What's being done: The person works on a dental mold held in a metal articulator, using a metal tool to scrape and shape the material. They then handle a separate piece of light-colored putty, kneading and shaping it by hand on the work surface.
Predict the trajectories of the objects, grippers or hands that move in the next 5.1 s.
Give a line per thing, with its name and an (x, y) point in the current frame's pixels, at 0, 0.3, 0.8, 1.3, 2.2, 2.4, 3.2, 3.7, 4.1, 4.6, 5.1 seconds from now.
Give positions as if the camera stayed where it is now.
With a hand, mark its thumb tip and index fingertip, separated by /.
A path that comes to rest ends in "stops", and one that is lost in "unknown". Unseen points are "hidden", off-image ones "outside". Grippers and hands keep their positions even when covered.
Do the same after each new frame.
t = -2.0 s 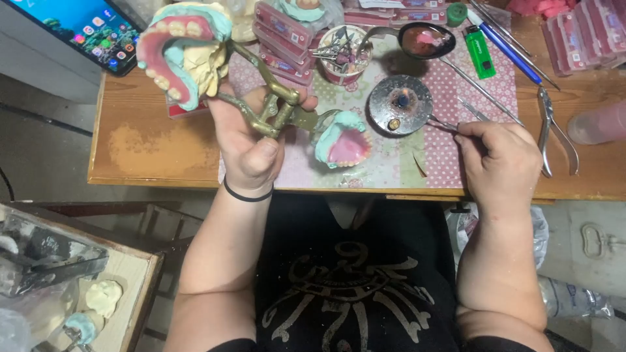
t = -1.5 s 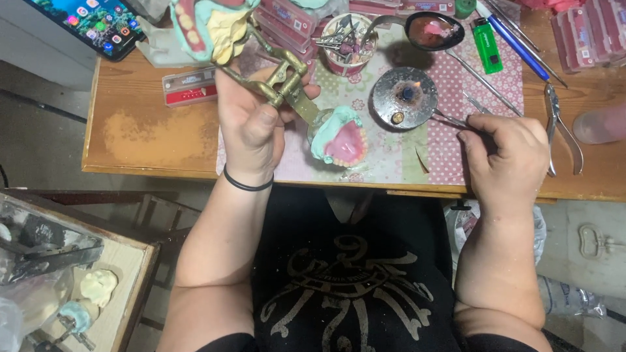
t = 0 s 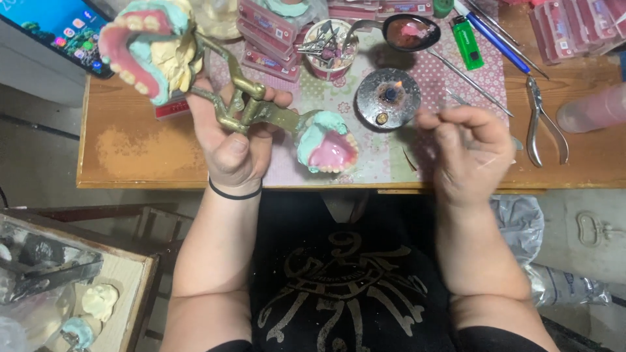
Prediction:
brass articulator with denture molds: (243, 106) (245, 99) (239, 118) (243, 122) (243, 117) (244, 118) (241, 120) (241, 121) (244, 120) (244, 117) (240, 114)
metal wax spatula: (458, 127) (445, 118) (446, 120) (446, 122) (443, 120) (447, 120) (400, 162) (395, 167) (448, 161) (480, 82) (458, 105)
left hand: (244, 136)/(209, 59) (254, 132)/(204, 61) (253, 152)/(203, 96) (258, 152)/(202, 98) (257, 149)/(210, 105) (257, 151)/(210, 109) (255, 149)/(209, 107) (255, 149)/(216, 114) (256, 147)/(215, 111) (256, 146)/(208, 99) (254, 145)/(198, 96)
right hand: (442, 126)/(447, 115) (450, 114)/(432, 102) (449, 120)/(436, 110) (449, 123)/(439, 111) (446, 121)/(437, 111) (456, 124)/(444, 114) (405, 171)/(394, 158) (398, 173)/(382, 159) (449, 164)/(432, 151) (477, 87)/(469, 72) (467, 124)/(457, 122)

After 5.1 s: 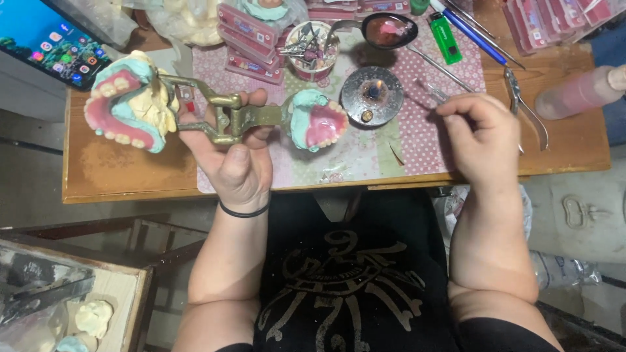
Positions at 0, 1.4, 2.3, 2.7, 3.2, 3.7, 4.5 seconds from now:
brass articulator with denture molds: (227, 117) (231, 120) (227, 118) (224, 119) (218, 117) (230, 117) (255, 128)
metal wax spatula: (442, 97) (440, 115) stops
thin double-ended metal carver: (442, 69) (442, 69) (442, 69) (442, 69) (442, 69) (442, 69) (493, 75)
pink plastic torch bottle: (584, 92) (366, 162) (382, 164) (532, 109) (589, 83) (558, 94) (558, 94)
left hand: (242, 147)/(184, 101) (249, 137)/(188, 100) (243, 140)/(183, 98) (237, 146)/(176, 88) (234, 146)/(184, 97) (244, 145)/(199, 100) (267, 145)/(217, 114)
right hand: (452, 115)/(442, 113) (345, 187)/(374, 138) (359, 187)/(393, 142) (505, 120)/(557, 96) (575, 92)/(600, 73) (490, 114)/(489, 114) (492, 106)/(491, 98)

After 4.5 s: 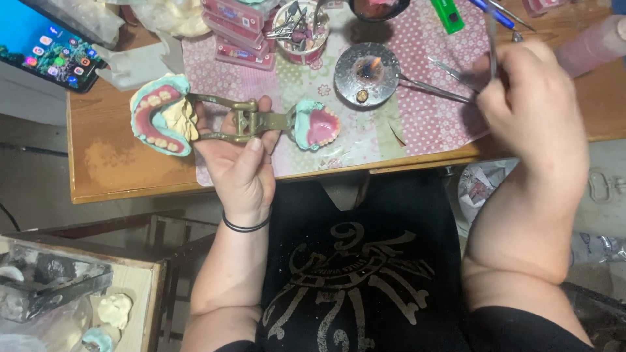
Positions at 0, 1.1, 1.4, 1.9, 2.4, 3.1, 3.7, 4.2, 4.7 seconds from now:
thin double-ended metal carver: (492, 44) (395, 146) (395, 144) (394, 141) (390, 150) (390, 150) (390, 146) (396, 139) (390, 143)
right hand: (494, 78)/(492, 69) (350, 151)/(360, 148) (351, 148)/(363, 146) (350, 149)/(361, 145) (345, 154)/(355, 150) (348, 153)/(357, 150) (348, 152)/(359, 148) (356, 141)/(371, 139) (350, 146)/(362, 145)

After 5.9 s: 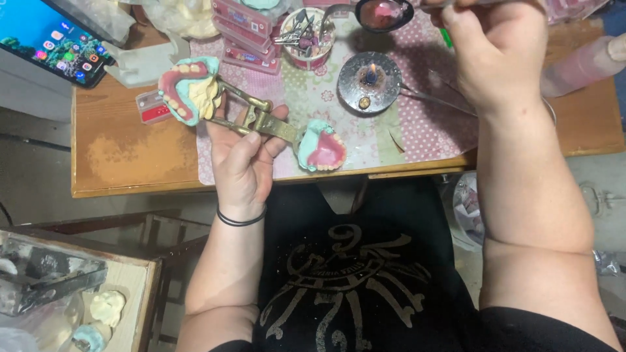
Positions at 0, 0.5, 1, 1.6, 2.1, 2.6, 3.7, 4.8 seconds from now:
brass articulator with denture molds: (254, 117) (258, 118) (259, 118) (269, 143) (287, 232) (293, 247) (249, 180) (281, 176)
thin double-ended metal carver: (460, 4) outside outside (447, 73) stops
left hand: (259, 133)/(225, 95) (261, 133)/(228, 98) (262, 137)/(223, 94) (261, 155)/(237, 98) (268, 225)/(296, 153) (231, 248)/(310, 187) (221, 159)/(176, 127) (305, 200)/(259, 136)
right hand: (452, 4)/(446, 27) outside (493, 34)/(491, 26) (463, 88)/(450, 86) (346, 229)/(311, 114) (359, 249)/(313, 161) (308, 241)/(304, 146) (282, 232)/(307, 141)

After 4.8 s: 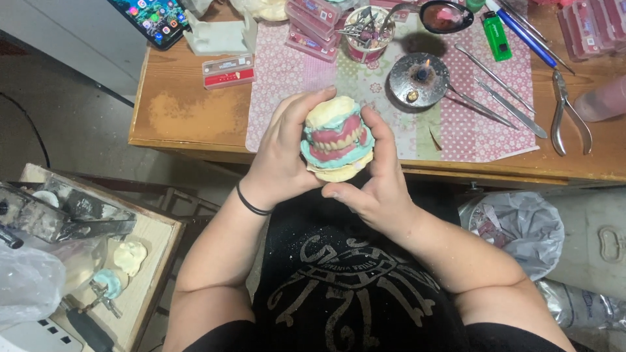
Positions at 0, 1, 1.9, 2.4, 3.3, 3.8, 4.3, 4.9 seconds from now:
brass articulator with denture molds: (336, 139) (356, 145) (359, 150) (356, 143) (352, 120) (347, 121) (342, 123) (339, 125)
thin double-ended metal carver: (494, 78) (494, 78) (494, 78) (494, 78) (498, 76) (510, 100) (444, 114) (440, 115)
left hand: (353, 166)/(326, 97) (369, 176)/(349, 103) (372, 172)/(350, 112) (364, 188)/(341, 108) (361, 161)/(340, 86) (356, 157)/(334, 87) (353, 156)/(333, 87) (346, 158)/(331, 91)
right hand: (328, 191)/(364, 112) (345, 199)/(408, 136) (346, 198)/(405, 146) (353, 187)/(394, 114) (526, 93)/(518, 85) (473, 98)/(474, 99) (377, 119)/(392, 110) (371, 118)/(384, 112)

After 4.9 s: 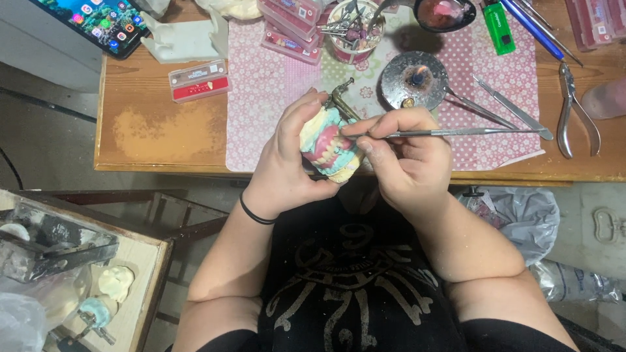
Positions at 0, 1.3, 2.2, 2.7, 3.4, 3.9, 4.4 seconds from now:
brass articulator with denture molds: (329, 143) (329, 141) (330, 141) (331, 142) (331, 143) (333, 142) (342, 141)
thin double-ended metal carver: (442, 132) (443, 117) (442, 117) (445, 117) (442, 131) (483, 104) outside
left hand: (338, 176)/(317, 107) (336, 175)/(318, 107) (340, 176)/(318, 108) (339, 175)/(319, 108) (338, 176)/(318, 109) (341, 177)/(318, 109) (351, 176)/(322, 113)
right hand: (365, 140)/(379, 133) (365, 133)/(375, 127) (363, 132)/(377, 125) (369, 132)/(382, 127) (367, 134)/(376, 133) (405, 111)/(427, 108) outside

